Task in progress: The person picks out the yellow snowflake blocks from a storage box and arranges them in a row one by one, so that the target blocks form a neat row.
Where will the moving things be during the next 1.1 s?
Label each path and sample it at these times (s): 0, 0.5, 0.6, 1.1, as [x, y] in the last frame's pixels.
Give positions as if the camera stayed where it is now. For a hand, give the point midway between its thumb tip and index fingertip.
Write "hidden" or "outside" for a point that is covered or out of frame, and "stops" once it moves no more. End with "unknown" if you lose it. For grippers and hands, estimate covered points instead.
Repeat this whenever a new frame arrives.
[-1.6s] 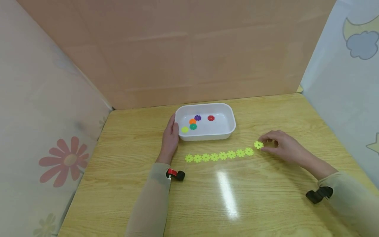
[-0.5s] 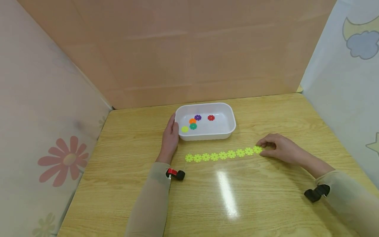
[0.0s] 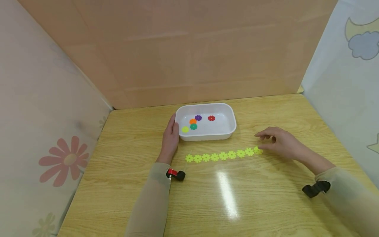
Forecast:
right hand: [262, 143] [238, 127] [232, 125] [207, 120]

